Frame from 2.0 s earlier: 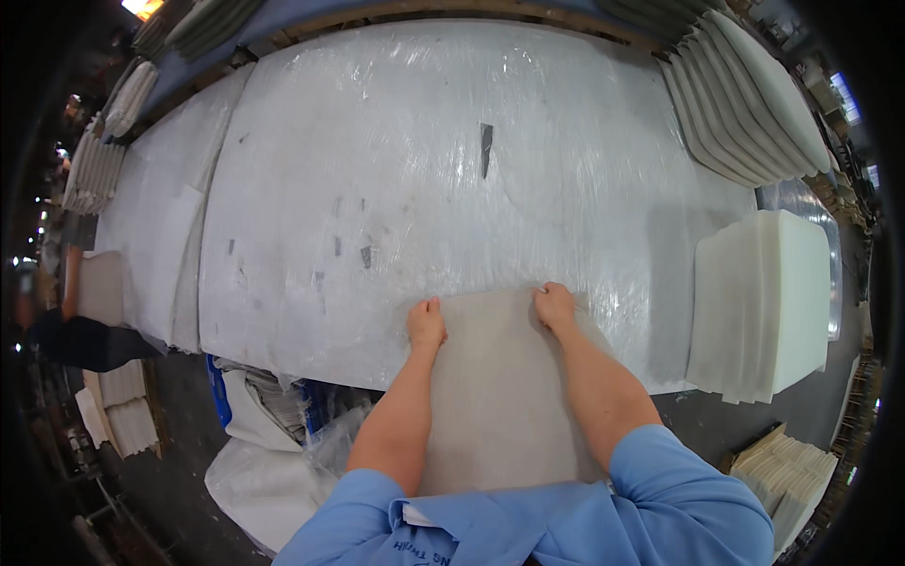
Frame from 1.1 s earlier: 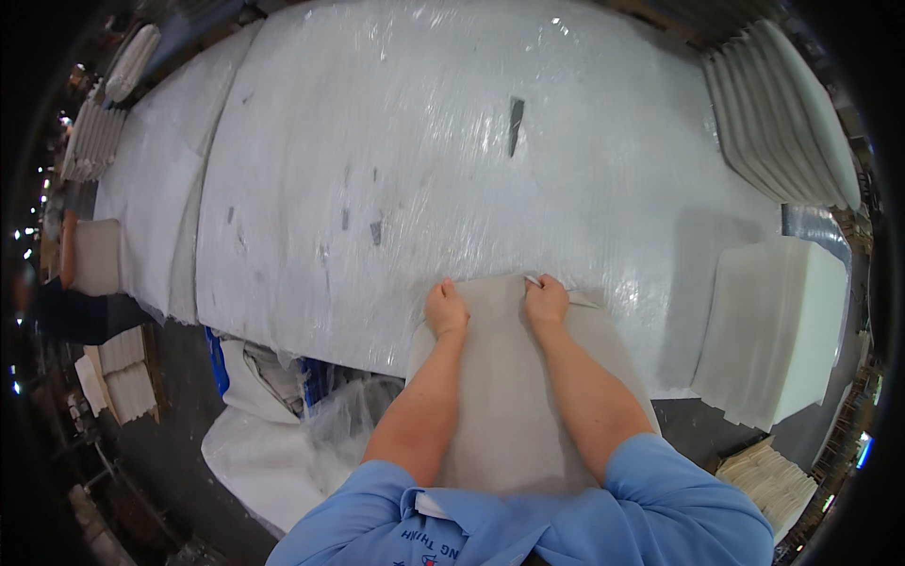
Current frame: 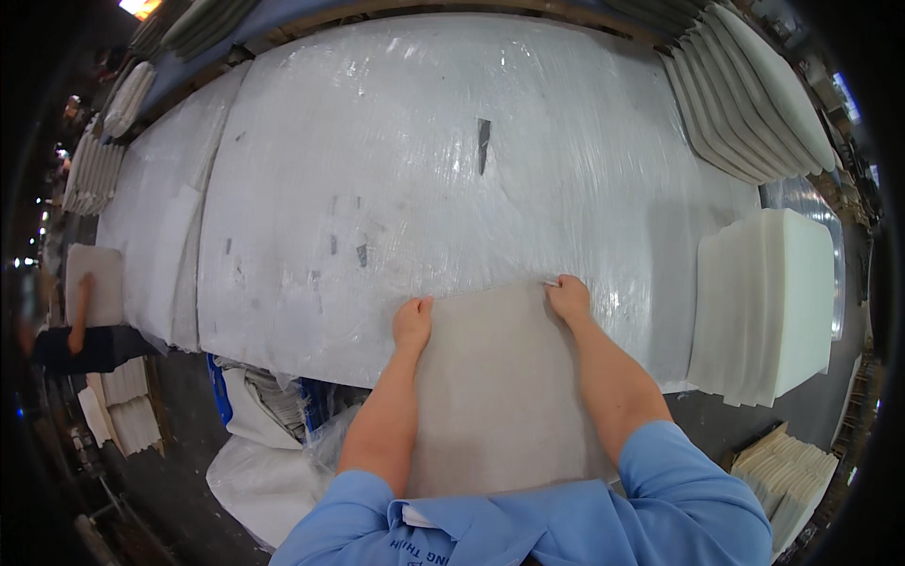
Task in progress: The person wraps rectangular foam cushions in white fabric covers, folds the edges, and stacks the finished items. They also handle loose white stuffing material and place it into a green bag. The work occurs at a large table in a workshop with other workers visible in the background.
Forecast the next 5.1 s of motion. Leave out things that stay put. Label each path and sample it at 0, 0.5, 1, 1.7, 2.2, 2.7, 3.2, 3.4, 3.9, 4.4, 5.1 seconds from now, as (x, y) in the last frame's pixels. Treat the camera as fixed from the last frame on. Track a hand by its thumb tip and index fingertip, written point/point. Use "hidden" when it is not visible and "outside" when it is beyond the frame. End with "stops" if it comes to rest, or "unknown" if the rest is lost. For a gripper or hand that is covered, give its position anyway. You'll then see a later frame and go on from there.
beige fabric-covered cushion: (502, 392) (497, 400) (500, 402) (504, 401) (508, 402) (513, 403) (529, 384) (528, 374) (505, 352) (535, 341) (598, 424)
left hand: (432, 296)/(425, 308) (451, 308)/(449, 315) (449, 305)/(441, 318) (437, 306)/(429, 317) (450, 326)/(442, 312) (471, 358)/(466, 337) (358, 399)/(385, 387) (312, 380)/(351, 370) (310, 351)/(365, 350) (343, 363)/(384, 335) (548, 399)/(541, 369)
right hand: (544, 286)/(554, 288) (504, 310)/(512, 313) (497, 289)/(504, 301) (530, 285)/(541, 297) (519, 313)/(525, 293) (518, 342)/(516, 323) (645, 331)/(617, 343) (697, 326)/(648, 343) (662, 295)/(620, 314) (659, 344)/(631, 329) (689, 439)/(679, 418)

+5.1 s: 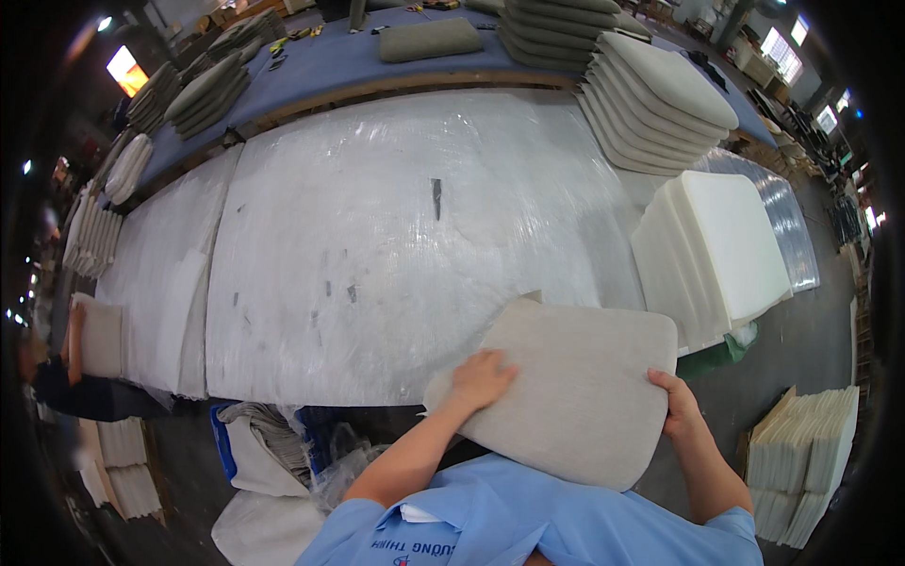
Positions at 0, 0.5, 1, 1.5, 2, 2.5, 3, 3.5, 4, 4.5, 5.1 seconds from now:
beige fabric-covered cushion: (566, 385) (528, 304) (489, 359) (504, 372) (504, 383) (500, 385) (503, 388) (501, 393) (502, 386) (505, 383) (497, 388)
left hand: (516, 375)/(505, 356) (471, 400)/(461, 385) (366, 399)/(383, 381) (474, 368)/(469, 351) (463, 340)/(451, 328) (458, 324)/(450, 298) (465, 321)/(460, 301) (456, 319)/(461, 308) (465, 313)/(460, 315) (462, 308)/(458, 311) (428, 322)/(429, 320)
right hand: (650, 368)/(641, 363) (606, 317)/(593, 236) (543, 420)/(496, 380) (514, 373)/(507, 351) (507, 326)/(505, 309) (501, 305)/(500, 302) (503, 310)/(503, 305) (494, 318)/(494, 310) (505, 299)/(510, 307) (501, 292)/(506, 301) (543, 289)/(552, 298)

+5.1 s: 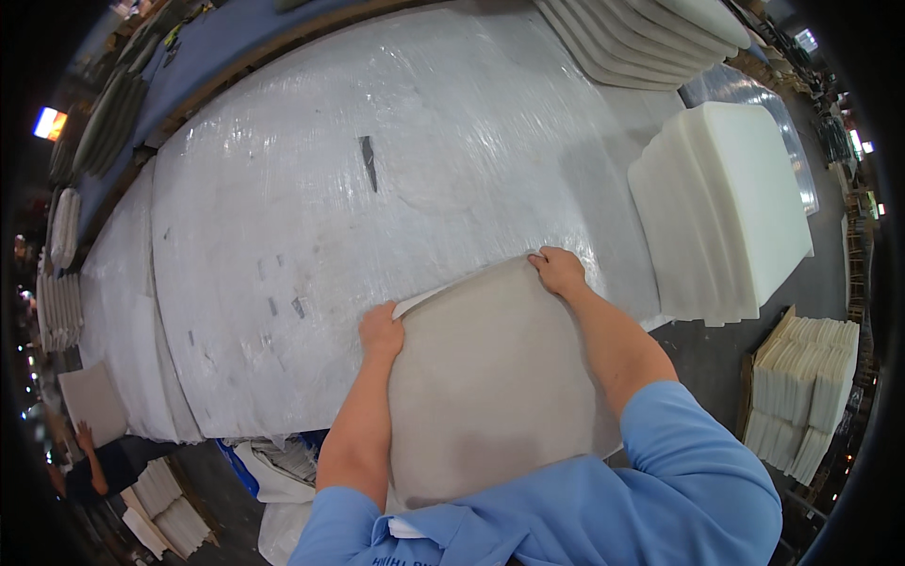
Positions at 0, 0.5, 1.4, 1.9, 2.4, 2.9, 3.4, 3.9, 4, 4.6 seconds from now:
beige fabric-covered cushion: (489, 385) (491, 376) (506, 377) (510, 381) (513, 373) (492, 334) (484, 343) (499, 357) (502, 356) (501, 365)
left hand: (397, 317)/(398, 312) (397, 313)/(394, 309) (414, 346)/(396, 363) (403, 330)/(392, 344) (360, 442)/(361, 408) (448, 386)/(418, 336) (329, 375)/(351, 356) (354, 412)/(374, 394) (364, 412)/(378, 394) (393, 343)/(382, 342)
right hand: (531, 257)/(543, 264) (529, 250)/(537, 257) (543, 295)/(573, 304) (536, 270)/(562, 286) (646, 297)/(613, 298) (508, 310)/(534, 300) (620, 256)/(607, 269) (630, 292)/(610, 279) (623, 301)/(609, 285) (547, 266)/(565, 283)

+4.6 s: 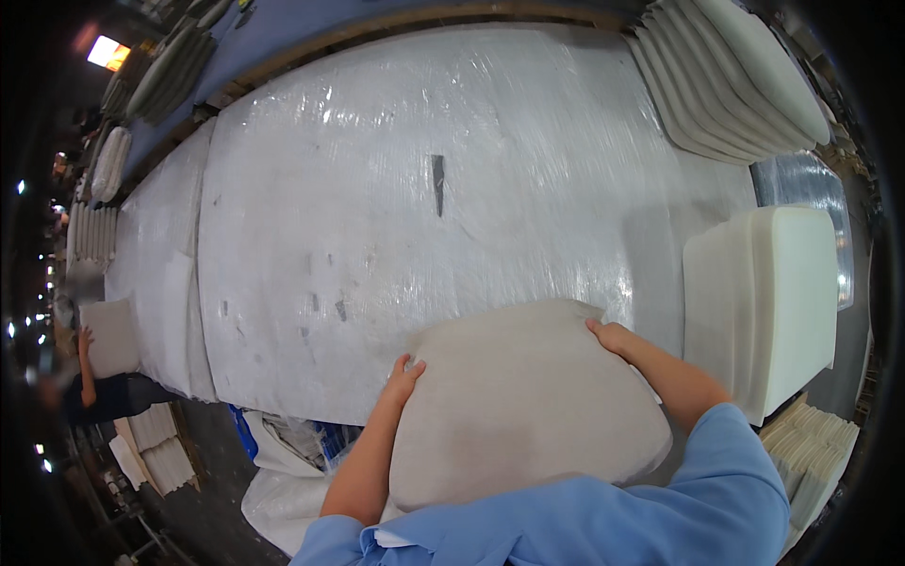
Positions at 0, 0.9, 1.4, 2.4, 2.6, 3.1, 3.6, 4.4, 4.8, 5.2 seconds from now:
beige fabric-covered cushion: (520, 403) (470, 359) (496, 364) (512, 350) (525, 342) (539, 356) (528, 350) (531, 358) (528, 360) (533, 353)
left hand: (426, 363)/(414, 357) (481, 444)/(423, 379) (504, 299)/(444, 235) (459, 164)/(476, 175) (474, 155)/(480, 169) (502, 168)/(500, 180) (482, 167)/(496, 183) (505, 208)/(505, 209) (491, 197)/(496, 206) (493, 184)/(499, 202)
right hand: (584, 321)/(597, 338) (504, 334)/(505, 303) (514, 295)/(514, 250) (524, 188)/(497, 197) (543, 186)/(518, 199) (573, 211)/(551, 230) (549, 191)/(533, 211) (551, 191)/(527, 200) (542, 187)/(530, 211) (535, 170)/(538, 206)

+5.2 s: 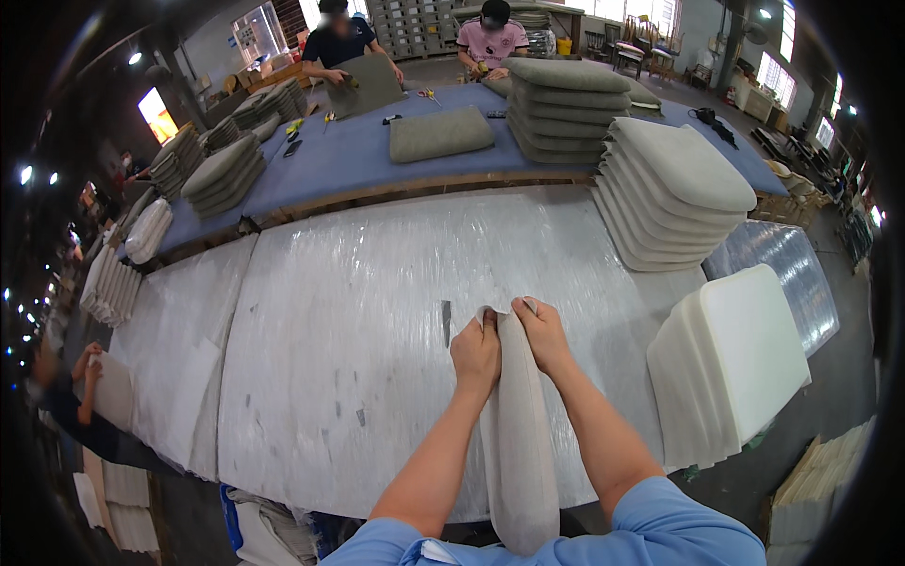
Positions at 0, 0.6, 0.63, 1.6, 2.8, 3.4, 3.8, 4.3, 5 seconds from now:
beige fabric-covered cushion: (520, 424) (497, 427) (494, 429) (445, 429) (472, 478) (486, 485) (548, 436) (709, 177) (684, 162)
left hand: (488, 309)/(492, 324) (464, 298)/(482, 315) (470, 305)/(480, 317) (341, 437)/(356, 433) (395, 491)/(395, 482) (400, 511)/(406, 500) (453, 524)/(430, 489) (719, 184)/(686, 152) (672, 164)/(655, 154)
right hand: (514, 299)/(517, 323) (490, 292)/(490, 312) (485, 292)/(484, 313) (584, 356)/(555, 375) (582, 434)/(554, 435) (577, 462)/(572, 465) (675, 397)/(656, 390) (808, 208)/(792, 198) (752, 168)/(752, 167)

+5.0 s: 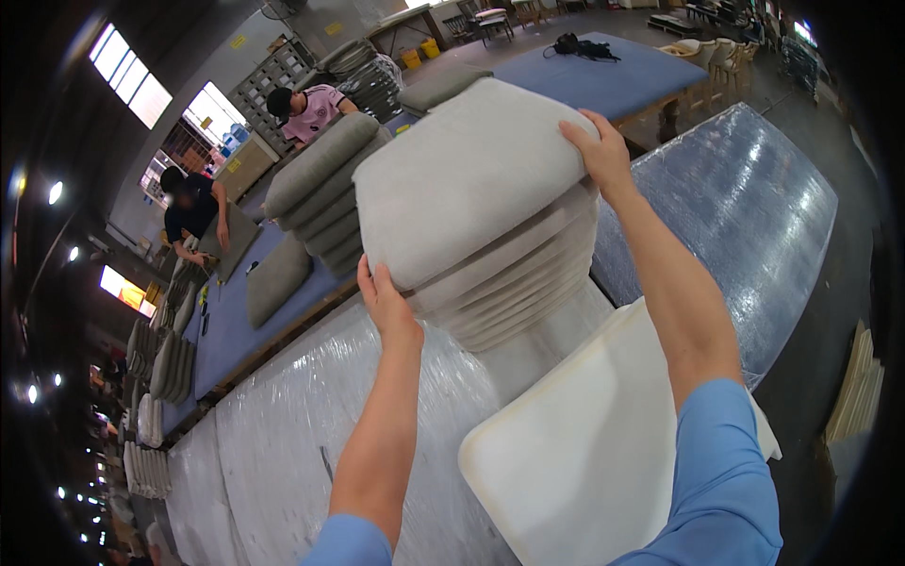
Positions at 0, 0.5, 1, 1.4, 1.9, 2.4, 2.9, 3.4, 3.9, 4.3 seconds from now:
beige fabric-covered cushion: (471, 181) (472, 183) (461, 187) (468, 176) (458, 166) stops
white foam pad: (601, 453) (601, 453) (601, 453) (601, 453) (601, 453) (601, 453) (614, 456) (602, 502) outside (393, 557)
left hand: (378, 263)/(368, 252) (381, 259)/(367, 245) (371, 265)/(353, 253) (384, 259)/(363, 248) outside (497, 558)/(491, 535) (544, 544)/(523, 525) (534, 542)/(543, 517) outside outside
right hand: (561, 126)/(576, 114) (580, 135)/(587, 128) (562, 134)/(572, 126) (599, 174)/(595, 158) (758, 547)/(747, 550) (686, 526)/(683, 521) (730, 394)/(726, 395) (790, 463)/(787, 405) outside outside/(473, 561)

